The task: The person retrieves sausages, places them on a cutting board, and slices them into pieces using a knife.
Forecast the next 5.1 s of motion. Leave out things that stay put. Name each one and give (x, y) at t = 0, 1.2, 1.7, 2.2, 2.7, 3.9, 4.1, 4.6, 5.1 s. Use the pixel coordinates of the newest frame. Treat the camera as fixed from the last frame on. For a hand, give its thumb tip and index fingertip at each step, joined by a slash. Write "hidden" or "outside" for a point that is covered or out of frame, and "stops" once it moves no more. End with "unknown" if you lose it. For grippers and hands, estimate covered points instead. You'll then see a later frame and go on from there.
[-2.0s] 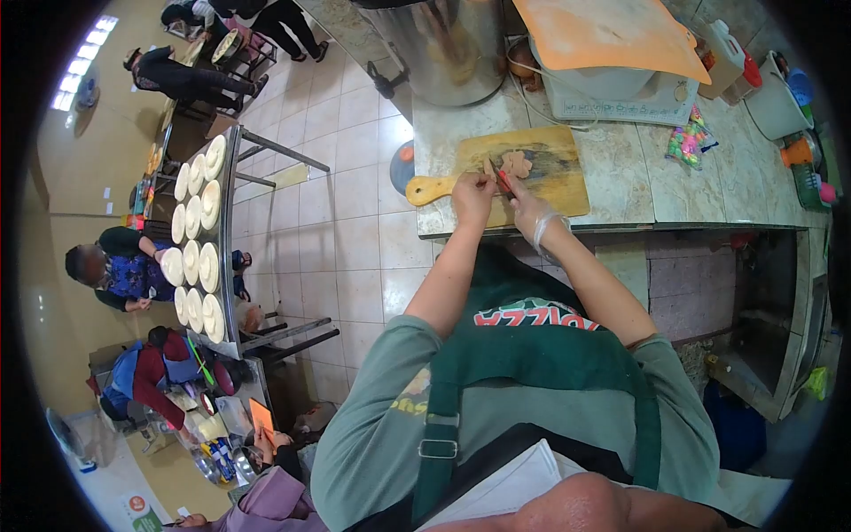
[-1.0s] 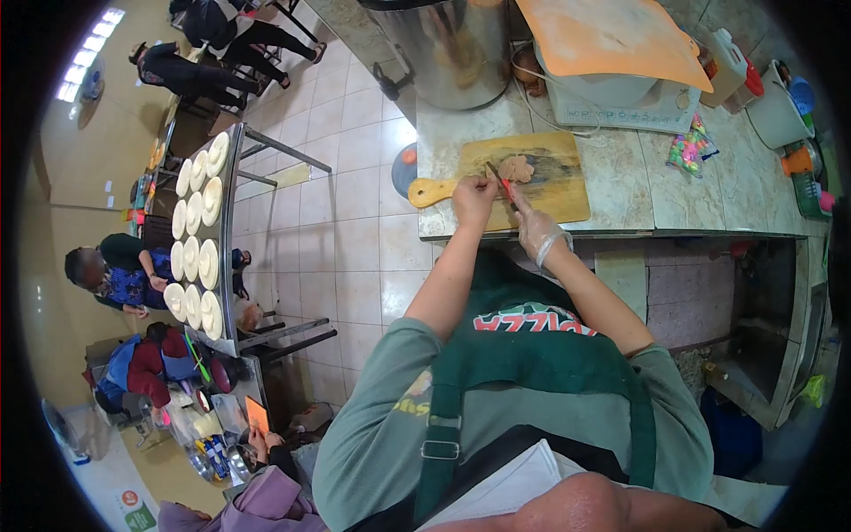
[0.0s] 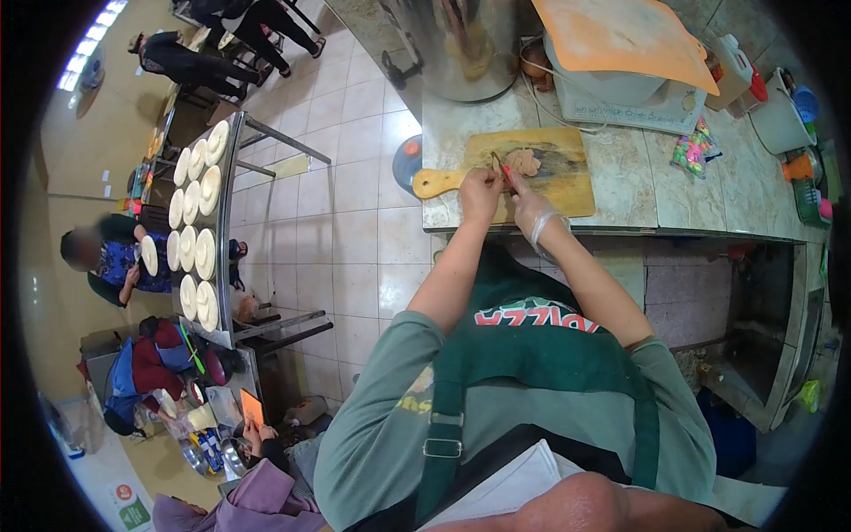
red-handled knife: (504, 170) (578, 195) (603, 209) (533, 145) (504, 175) hidden hidden hidden hidden
handful of sausage slices: (524, 162) (521, 162) (518, 162) (463, 181) (342, 259) (196, 313) (195, 326) (211, 392) (222, 400)
left hand: (501, 177)/(494, 176) (520, 165)/(503, 148) (530, 172)/(529, 161) (467, 164)/(463, 155) (327, 246)/(326, 236) (188, 319)/(184, 320) (195, 339)/(192, 343) (256, 392)/(256, 397) (333, 378)/(340, 382)
right hand: (517, 200)/(513, 173) (587, 227)/(583, 200) (612, 226)/(613, 199) (564, 170)/(549, 144) (380, 192)/(369, 173) (200, 311)/(201, 318) (190, 328)/(191, 334) (204, 395)/(210, 399) (235, 446)/(234, 453)

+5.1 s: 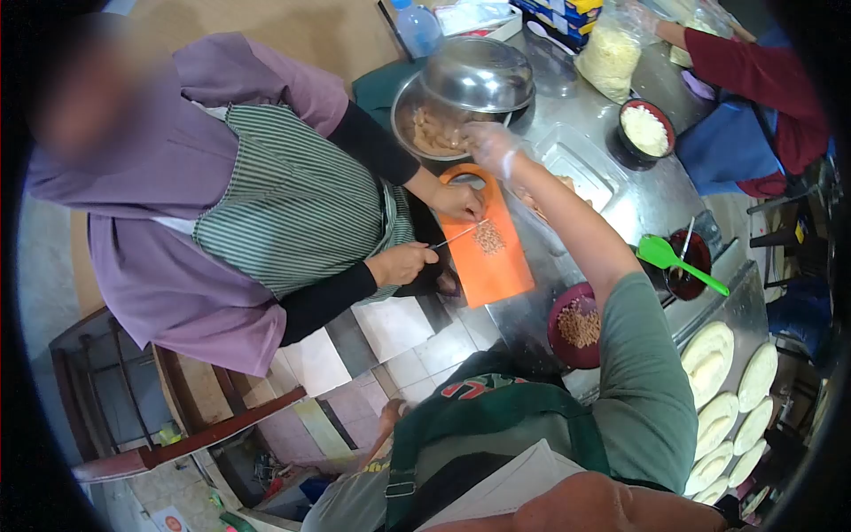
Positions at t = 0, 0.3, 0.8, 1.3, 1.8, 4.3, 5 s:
handful of sausage slices: (577, 207) (564, 196) (564, 196) (564, 196) (564, 196) hidden hidden
bunch of small sausages: (436, 132) (436, 132) (436, 128) (440, 125) (583, 177) outside outside
left hand: (409, 409)/(404, 402) (407, 421)/(400, 414) (388, 416)/(383, 410) (348, 407)/(345, 403) (342, 332)/(341, 330) unknown
right hand: (476, 146)/(463, 124) (441, 134)/(428, 119) (449, 139)/(435, 126) (439, 132)/(429, 116) (562, 182)/(558, 165) outside outside

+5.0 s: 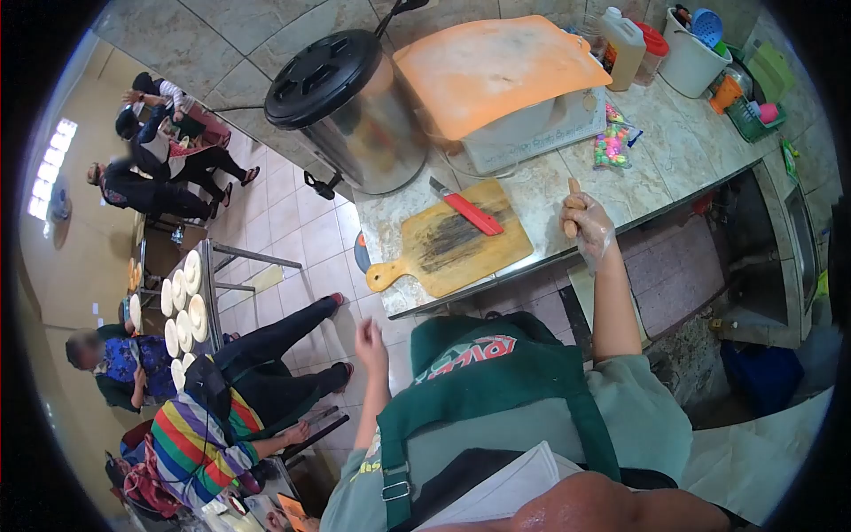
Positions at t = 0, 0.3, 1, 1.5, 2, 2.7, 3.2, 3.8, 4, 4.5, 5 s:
bunch of small sausages: (572, 209) (608, 249) (691, 297) (695, 298) (606, 209) (569, 198) stops
orange plastic cutting board: (497, 69) (497, 69) (608, 223) (573, 226) (593, 190) (573, 201) stops
single small sausage: hidden hidden hidden hidden hidden hidden hidden (438, 251) (418, 252) (424, 235) (427, 239)
left hand: (375, 326)/(372, 321) (429, 151)/(430, 149) (573, 275)/(577, 243) (526, 270)/(523, 256) (554, 237)/(549, 235) (444, 275)/(443, 266) (438, 283)/(437, 275) (440, 249)/(433, 235) (427, 254)/(409, 243) (440, 242)/(428, 232) (432, 243)/(428, 248)
right hand: (564, 215)/(564, 200) (598, 254)/(601, 241) (691, 292)/(696, 288) (696, 293)/(701, 288) (599, 217)/(601, 199) (568, 196)/(563, 177) (576, 176)/(554, 178) (446, 265)/(441, 249) (462, 233)/(452, 212) (483, 233)/(469, 205) (487, 246)/(477, 218)

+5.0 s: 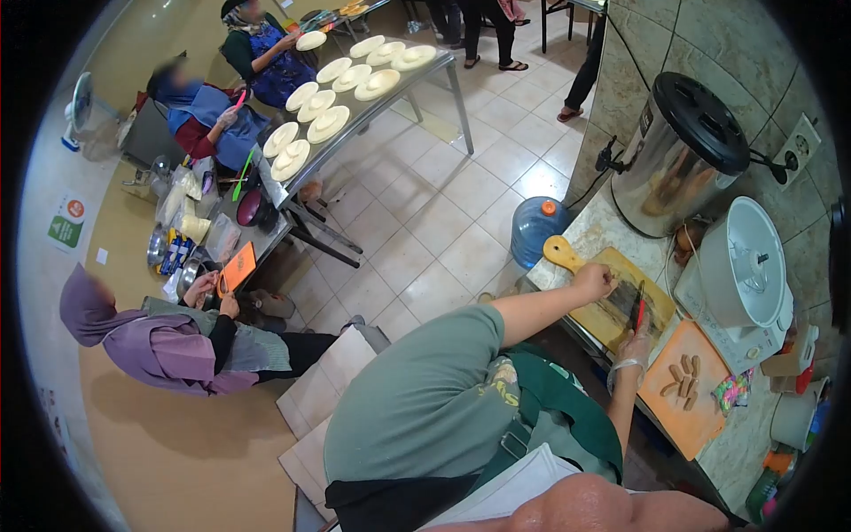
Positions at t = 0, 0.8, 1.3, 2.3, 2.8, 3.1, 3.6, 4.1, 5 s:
red-handled knife: (640, 310) (647, 308) (627, 307) (620, 297) (611, 323) (624, 305) (622, 293) (615, 307) (618, 309)
right hand: (631, 334)/(648, 313) (631, 327)/(639, 326) (624, 325)/(642, 303) (620, 316)/(634, 296) (609, 348)/(625, 327) (617, 328)/(636, 308) (619, 314)/(633, 295) (617, 321)/(631, 300) (613, 328)/(629, 306)

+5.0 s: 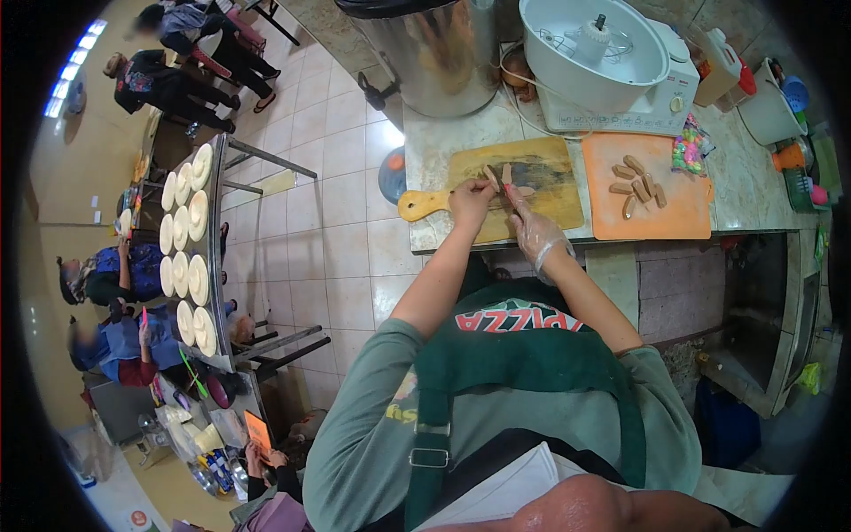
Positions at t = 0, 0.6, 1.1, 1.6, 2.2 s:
red-handled knife: (511, 194) (496, 180) (500, 186) (508, 200) (517, 214)
left hand: (491, 188)/(488, 186) (491, 188)/(487, 185) (495, 187)/(488, 187) (490, 189)/(486, 186) (337, 154)/(336, 143)
right hand: (517, 220)/(513, 188) (511, 205)/(503, 177) (513, 208)/(507, 181) (518, 227)/(513, 196) (527, 242)/(523, 212)

